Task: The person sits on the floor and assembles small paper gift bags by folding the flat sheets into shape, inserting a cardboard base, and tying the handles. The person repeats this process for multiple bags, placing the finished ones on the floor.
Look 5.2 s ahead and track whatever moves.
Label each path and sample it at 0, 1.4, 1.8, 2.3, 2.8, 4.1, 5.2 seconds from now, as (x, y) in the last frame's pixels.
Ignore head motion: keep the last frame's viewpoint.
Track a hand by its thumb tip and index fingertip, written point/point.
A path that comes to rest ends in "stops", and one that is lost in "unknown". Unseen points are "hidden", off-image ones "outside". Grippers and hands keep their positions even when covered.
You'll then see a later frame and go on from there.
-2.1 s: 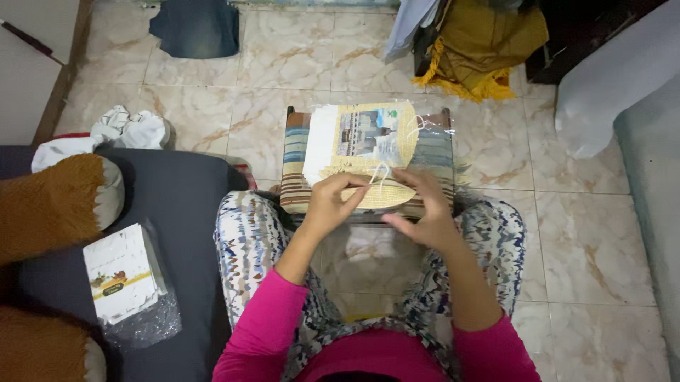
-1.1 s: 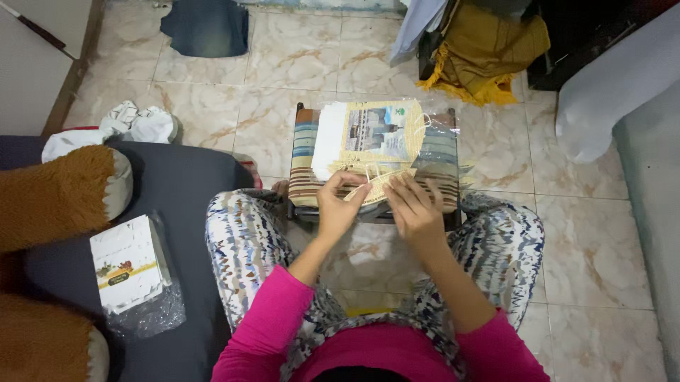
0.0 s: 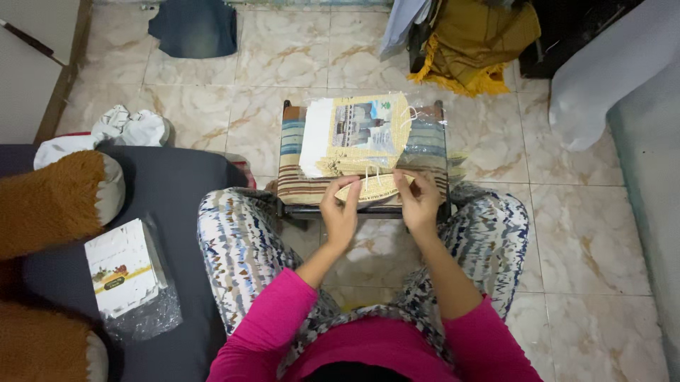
cream paper gift bag with white cord handle: (374, 188) (378, 192) (377, 193) (406, 191) (502, 187) (472, 204) (496, 185)
left hand: (355, 186)/(355, 182) (367, 185)/(361, 177) (365, 186)/(359, 179) (391, 182)/(381, 172) (483, 180)/(473, 163) (479, 182)/(481, 180) (496, 179)/(504, 168)
right hand: (397, 177)/(396, 171) (387, 165)/(386, 154) (388, 175)/(387, 169) (413, 221)/(412, 156) (499, 205)/(505, 166) (463, 206)/(461, 200) (503, 143)/(519, 126)

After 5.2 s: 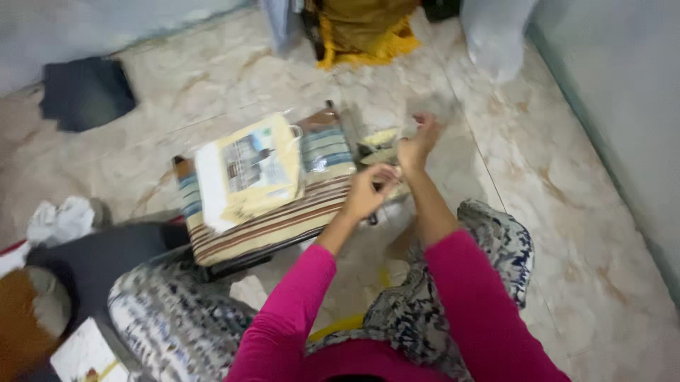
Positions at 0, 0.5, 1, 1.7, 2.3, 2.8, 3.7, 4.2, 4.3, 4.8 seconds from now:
cream printed paper gift bag with white bottom flaps: (250, 167) (250, 167) (264, 177) (316, 154) (296, 220) (257, 337) (301, 351) (295, 349) (299, 339) (261, 318)
left hand: (395, 182)/(399, 170) (262, 210)/(260, 205) (272, 212)/(264, 200) (268, 211)/(260, 201) (317, 252)/(245, 202) (338, 337)/(217, 280) (315, 364)/(299, 312) (305, 349)/(287, 297) (308, 339)/(292, 292) (284, 323)/(265, 269)
right hand: (407, 137)/(414, 117) (332, 162)/(328, 156) (312, 171)/(319, 171) (367, 141)/(373, 136) (373, 213)/(381, 212) (303, 335)/(312, 316) (319, 351)/(328, 290) (310, 343)/(325, 288) (313, 328)/(332, 278) (301, 349)/(317, 260)

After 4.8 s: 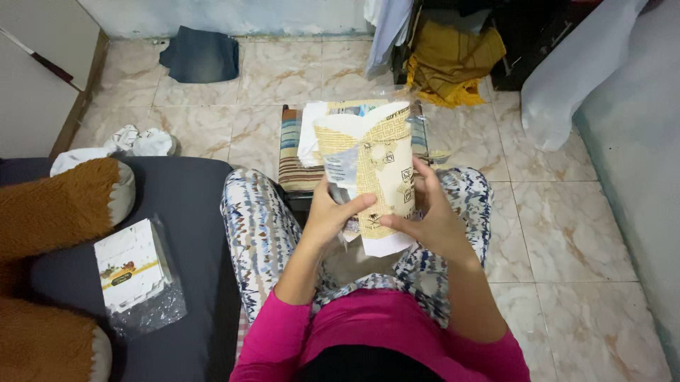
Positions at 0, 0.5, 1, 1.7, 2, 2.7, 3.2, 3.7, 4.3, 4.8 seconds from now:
cream printed paper gift bag with white bottom flaps: (370, 176) (374, 167) (370, 162) (372, 166) (375, 165) (360, 157) (358, 162) (369, 161) (376, 164) (378, 168)
left hand: (373, 198)/(359, 165) (383, 204)/(369, 177) (375, 200)/(363, 171) (371, 197)/(361, 168) (373, 195)/(364, 173) (363, 191)/(347, 162) (361, 193)/(344, 166) (368, 198)/(353, 170) (376, 205)/(361, 174) (376, 204)/(357, 170)
right hand: (382, 220)/(412, 155) (386, 210)/(410, 163) (389, 204)/(416, 160) (387, 208)/(405, 163) (395, 200)/(409, 162) (374, 286)/(378, 285) (429, 293)/(448, 300) outside outside (391, 350)/(392, 345)

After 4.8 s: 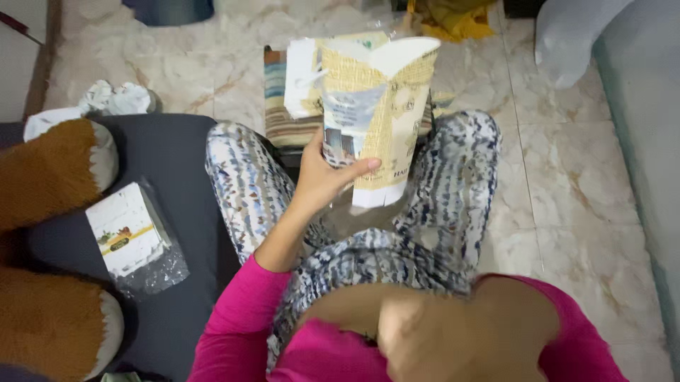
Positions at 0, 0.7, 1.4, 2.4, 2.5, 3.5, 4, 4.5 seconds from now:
cream printed paper gift bag with white bottom flaps: (375, 120) (372, 115) (365, 143) (384, 188) (399, 185) (370, 146) (384, 150) (385, 158)
left hand: (373, 162)/(352, 123) (367, 139)/(361, 126) (347, 142)/(348, 133) (346, 151)/(382, 161) (325, 146)/(374, 148) (376, 195)/(349, 131) (377, 206)/(357, 126) (377, 206)/(358, 124)
right hand: (390, 320)/(390, 314) (375, 143)/(399, 108) (387, 185)/(391, 137) (378, 223)/(407, 148) (400, 195)/(430, 142) (400, 193)/(460, 157) (369, 204)/(394, 162) (388, 197)/(384, 193)

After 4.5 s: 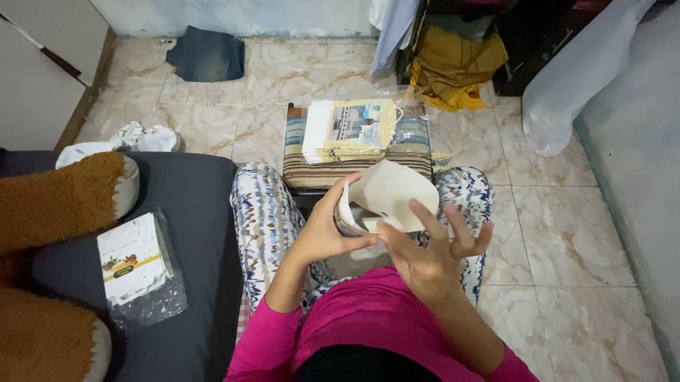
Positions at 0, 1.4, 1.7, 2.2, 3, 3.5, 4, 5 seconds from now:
cream printed paper gift bag with white bottom flaps: (382, 202) (393, 211) (376, 194) (378, 198) (381, 205) (380, 204) (374, 195) (374, 183)
left hand: (376, 243)/(361, 173) (385, 255)/(369, 176) (381, 233)/(339, 168) (379, 230)/(336, 165) (376, 234)/(340, 168) (377, 231)/(340, 168) (378, 226)/(332, 165) (387, 214)/(329, 173)
right hand: (385, 235)/(382, 231) (383, 254)/(448, 176) (375, 248)/(393, 240) (371, 238)/(383, 213) (380, 234)/(381, 223) (382, 230)/(381, 223) (364, 283)/(364, 268) (381, 221)/(394, 190)

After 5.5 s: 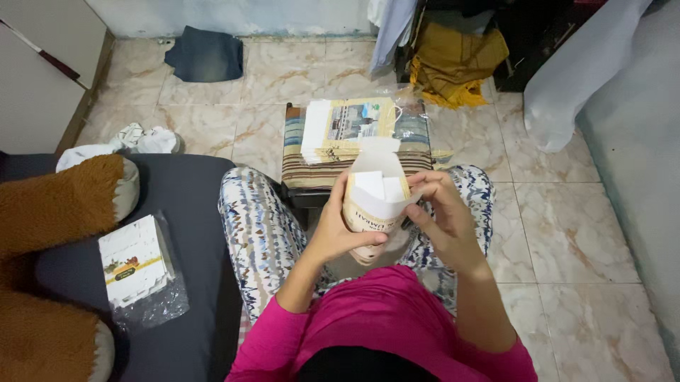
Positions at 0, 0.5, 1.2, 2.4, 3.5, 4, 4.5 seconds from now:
cream printed paper gift bag with white bottom flaps: (376, 199) (379, 202) (376, 199) (364, 205) (391, 194) (383, 220) (386, 222)
left hand: (384, 240)/(356, 167) (388, 242)/(357, 167) (376, 227)/(347, 161) (372, 238)/(336, 164) (383, 230)/(355, 172) (379, 254)/(371, 189) (388, 250)/(367, 184)
right hand: (410, 210)/(410, 201) (395, 214)/(409, 209) (361, 234)/(364, 216) (378, 239)/(389, 212) (373, 226)/(437, 172) (393, 261)/(401, 188) (423, 215)/(415, 201)

